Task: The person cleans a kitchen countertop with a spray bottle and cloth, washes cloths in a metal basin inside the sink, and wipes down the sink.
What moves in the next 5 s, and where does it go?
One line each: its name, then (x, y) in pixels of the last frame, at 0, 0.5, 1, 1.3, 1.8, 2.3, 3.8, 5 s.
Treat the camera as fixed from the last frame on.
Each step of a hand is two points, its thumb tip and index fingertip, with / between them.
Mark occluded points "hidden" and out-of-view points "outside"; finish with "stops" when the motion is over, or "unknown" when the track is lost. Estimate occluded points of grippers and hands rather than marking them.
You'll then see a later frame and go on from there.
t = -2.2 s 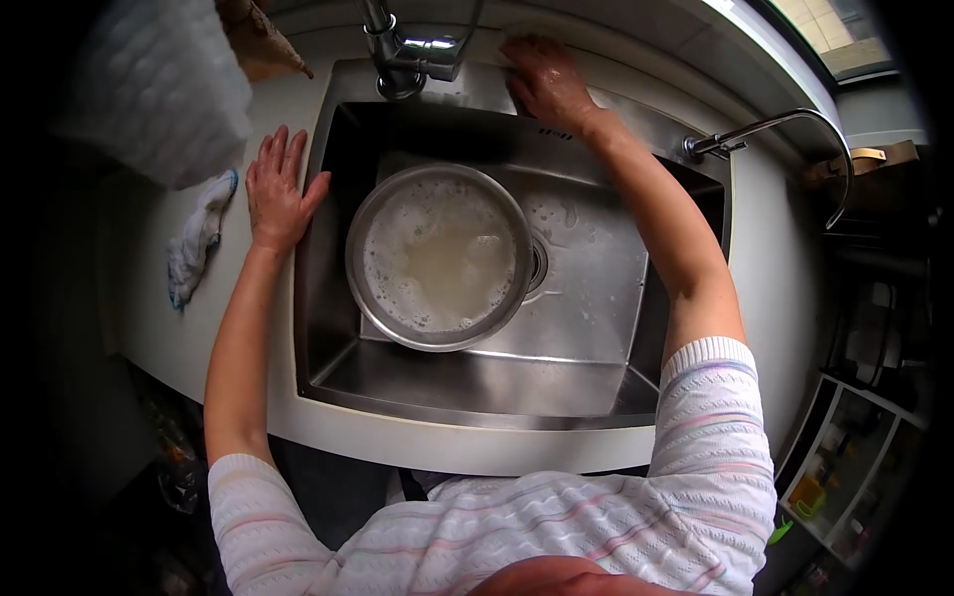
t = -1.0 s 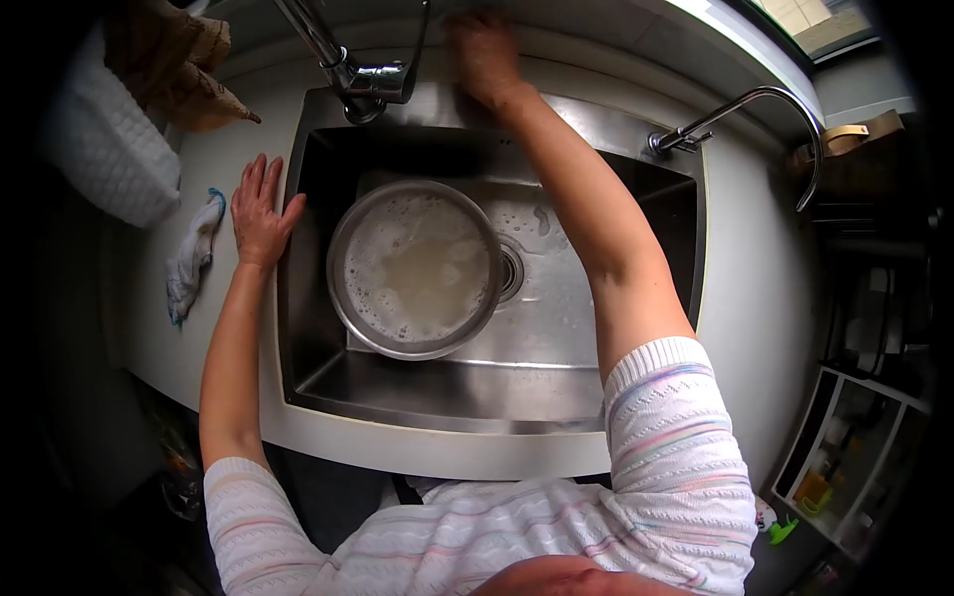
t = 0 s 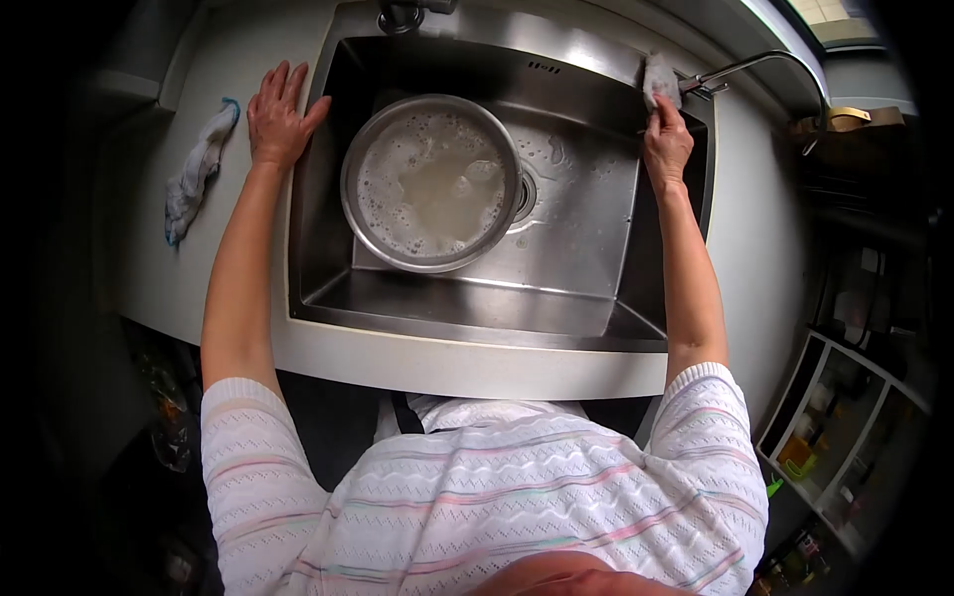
off-white dishcloth: (659, 80) (426, 150) (444, 182) (392, 179) (413, 222) (457, 197) (241, 155) (226, 170)
round metal basin: (431, 183) (431, 183) (431, 183) (431, 183) (431, 183) (431, 183) (431, 183) (514, 195)
left hand: (323, 97)/(301, 63) (326, 99)/(304, 65) (349, 115)/(339, 83) (397, 161)/(413, 165) (418, 174)/(431, 183) (456, 186)/(469, 197) (259, 180)/(244, 161) (445, 137)/(443, 124)
right hand: (656, 111)/(655, 96) (441, 188)/(444, 172) (464, 176)/(471, 162) (387, 187)/(389, 168) (411, 242)/(401, 221) (444, 151)/(430, 140) (392, 218)/(395, 205) (580, 214)/(578, 215)

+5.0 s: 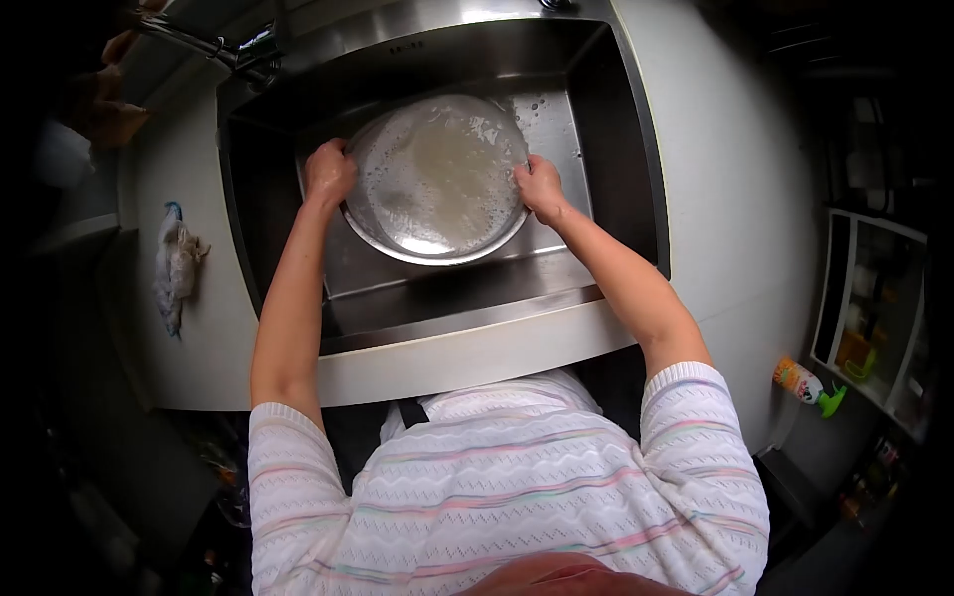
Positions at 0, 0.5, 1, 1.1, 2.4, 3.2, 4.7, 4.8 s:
round metal basin: (435, 177) (444, 180) (429, 189) (429, 189) (401, 192) stops
tan patterned cloth: (107, 104) (107, 104) (107, 104) (107, 104) (107, 104) (84, 97) (202, 340) (200, 342)
small brown rag: hidden hidden hidden hidden hidden hidden (341, 155) (318, 198)
left hand: (345, 154)/(344, 142) (367, 170)/(360, 151) (352, 181)/(346, 163) (351, 183)/(345, 165) (296, 187)/(286, 178) unknown
right hand: (514, 169)/(516, 170) (506, 145)/(502, 122) (551, 96)/(555, 93) (611, 167)/(606, 139) outside unknown

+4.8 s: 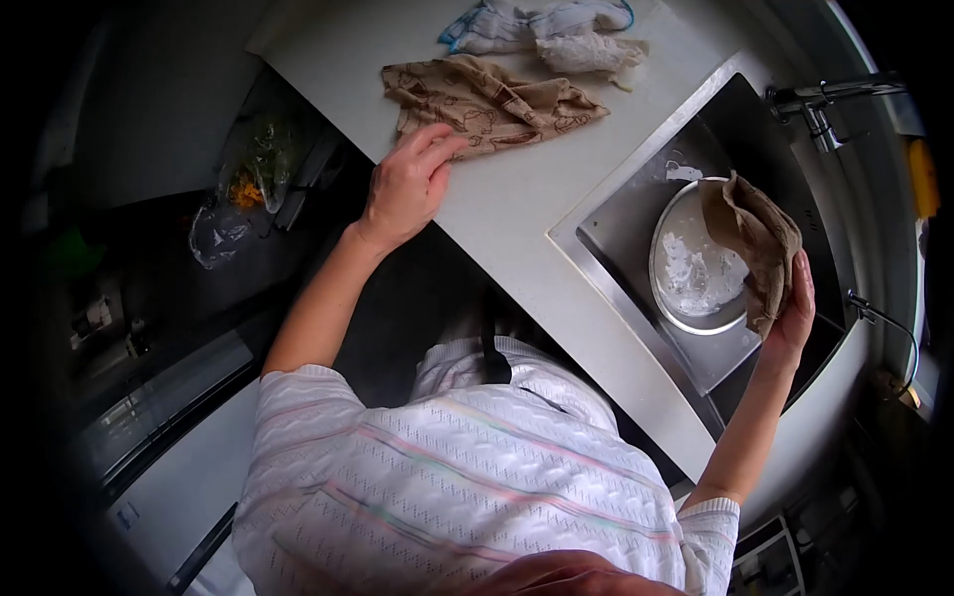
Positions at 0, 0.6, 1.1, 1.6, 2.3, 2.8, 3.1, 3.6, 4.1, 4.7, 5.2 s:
tan patterned cloth: (487, 104) (460, 99) stops
small brown rag: (756, 246) (723, 267) (692, 248) (813, 296) (816, 302) (789, 270) (779, 223) (768, 256) (776, 275) (724, 385) (715, 391)
left hand: (443, 166)/(460, 143) (724, 255)/(727, 248) (692, 205)/(695, 194) (696, 209)/(700, 199) (695, 205)/(698, 197) (692, 201)/(694, 192) (687, 195)/(687, 178) (689, 212)/(690, 192) (698, 215)/(700, 195) (697, 212)/(697, 190) (699, 206)/(702, 187)
right hand: (800, 262)/(786, 233) (729, 266)/(731, 250) (704, 249)/(708, 244) (821, 290)/(820, 287) (821, 298)/(824, 298) (803, 278)/(803, 271) (774, 217)/(774, 219) (772, 281)/(774, 273) (790, 280)/(794, 269) (732, 389)/(730, 393) (719, 397)/(715, 397)

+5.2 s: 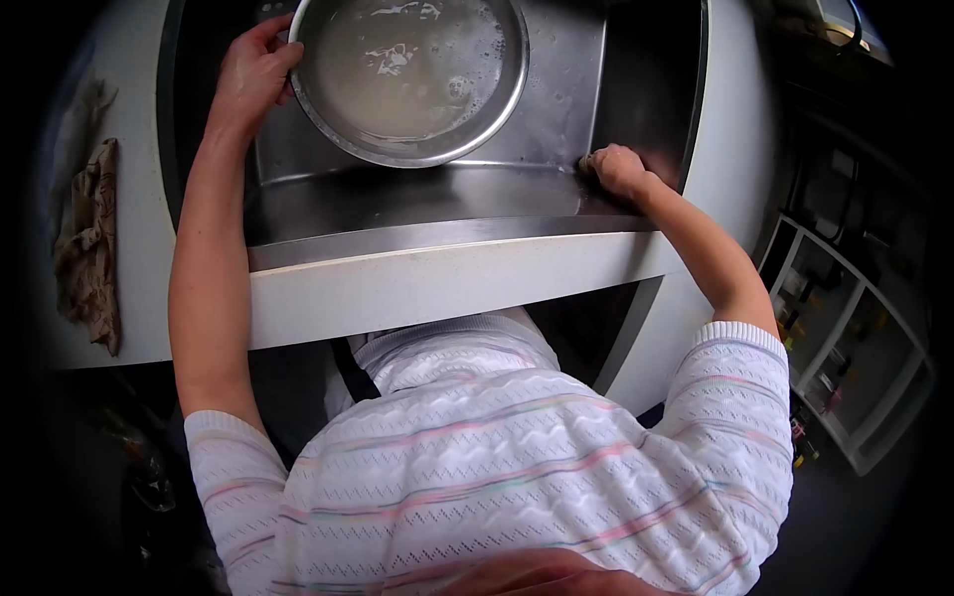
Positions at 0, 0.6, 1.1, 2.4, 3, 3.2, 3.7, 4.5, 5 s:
round metal basin: (408, 60) (407, 56) (436, 58) (447, 59) stops
small brown rag: (590, 165) (583, 146) (448, 65) (266, 85) (232, 186) (259, 158) (268, 27) (222, 30) (293, 194)
left hand: (303, 43)/(301, 19) (300, 38)/(297, 17) (323, 75)/(336, 48) (84, 136)/(84, 115) (88, 134)/(90, 112) (86, 134)/(89, 112) (86, 134)/(88, 115) (84, 136)/(82, 122) (86, 134)/(88, 115)
right hand: (598, 170)/(596, 171) (577, 141)/(572, 139) (447, 76)/(436, 60) (250, 55)/(258, 57) (239, 206)/(249, 203) (270, 177)/(267, 166) (258, 46)/(255, 42) outside/(208, 4) (287, 198)/(303, 200)

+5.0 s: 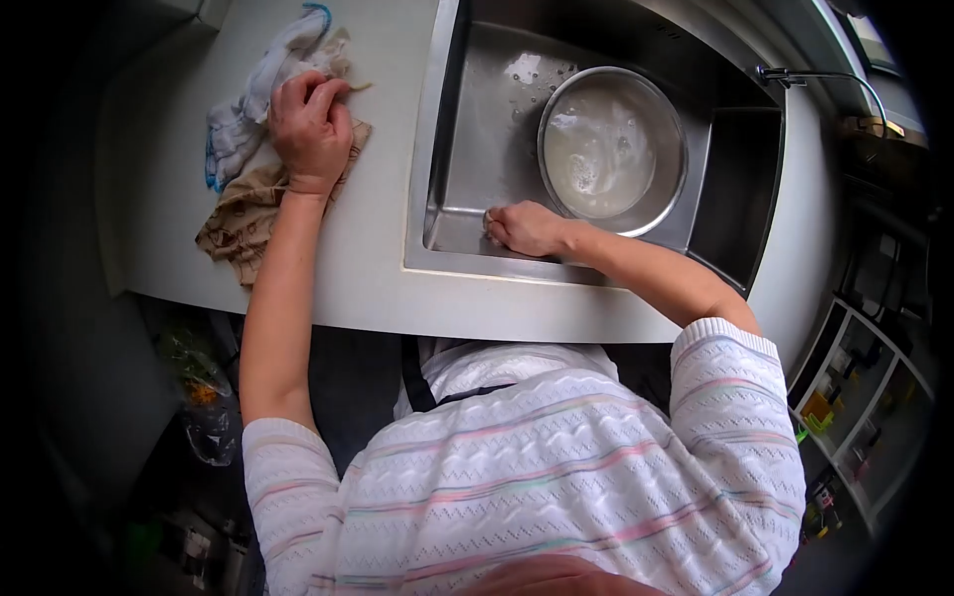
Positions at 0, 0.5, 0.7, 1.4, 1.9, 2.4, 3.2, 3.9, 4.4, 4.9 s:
round metal basin: (613, 152) (613, 152) (613, 152) (609, 156) (646, 159) (682, 152) (597, 146) (571, 121) (675, 114) (706, 108)
small brown rag: (493, 225) (445, 230) (613, 248) (607, 170) (657, 182) (705, 178) (683, 240) (649, 226) (661, 228) (649, 221)
left hand: (333, 100)/(345, 86) (330, 98)/(342, 84) (333, 95)/(347, 84) (556, 162)/(541, 156) (595, 162)/(588, 149) (649, 128)/(649, 78) (538, 133)/(532, 92) (502, 118)/(490, 78) (606, 98)/(648, 49) (595, 91)/(673, 50)
right hand: (491, 227)/(498, 232) (459, 235)/(466, 243) (612, 248)/(618, 260) (607, 184)/(605, 177) (664, 183)/(658, 188) (718, 188)/(716, 191) (701, 247)/(698, 249) (661, 229)/(656, 217) (673, 222)/(671, 213) (653, 222)/(651, 219)

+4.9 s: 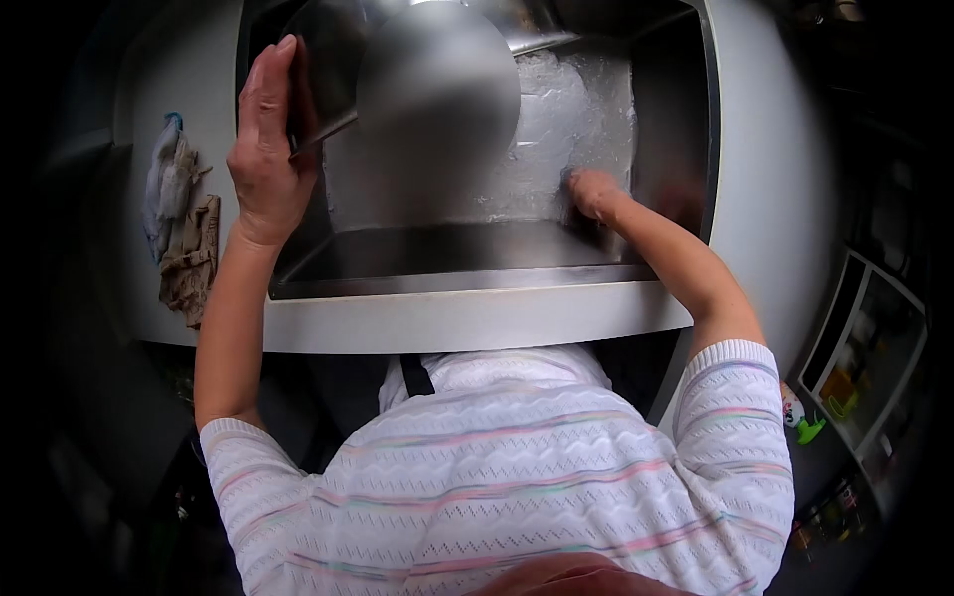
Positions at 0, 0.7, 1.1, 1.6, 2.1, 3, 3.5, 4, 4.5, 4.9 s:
round metal basin: (410, 52) (307, 95) (547, 102) (551, 97) (551, 97) (551, 97) (551, 97) (551, 97) (551, 97) (566, 91)
small brown rag: (572, 191) (536, 163) (625, 183) (493, 177) (387, 161) (419, 179) (427, 162) (423, 194) (433, 190) (384, 190)
left hand: (288, 117)/(289, 41) (246, 170)/(194, 124) (494, 130)/(487, 101) (507, 186)/(506, 133) (404, 188)/(410, 163) (407, 187)/(406, 180) (413, 177)/(411, 168) (417, 217)/(422, 210) (418, 190)/(419, 176) (385, 209)/(375, 179)
right hand: (575, 191)/(576, 188) (531, 168)/(535, 160) (635, 197)/(636, 183) (499, 181)/(496, 164) (443, 176)/(396, 143) (411, 189)/(413, 172) (435, 174)/(427, 153) (423, 190)/(425, 178) (420, 209)/(421, 206) (616, 153)/(615, 180)

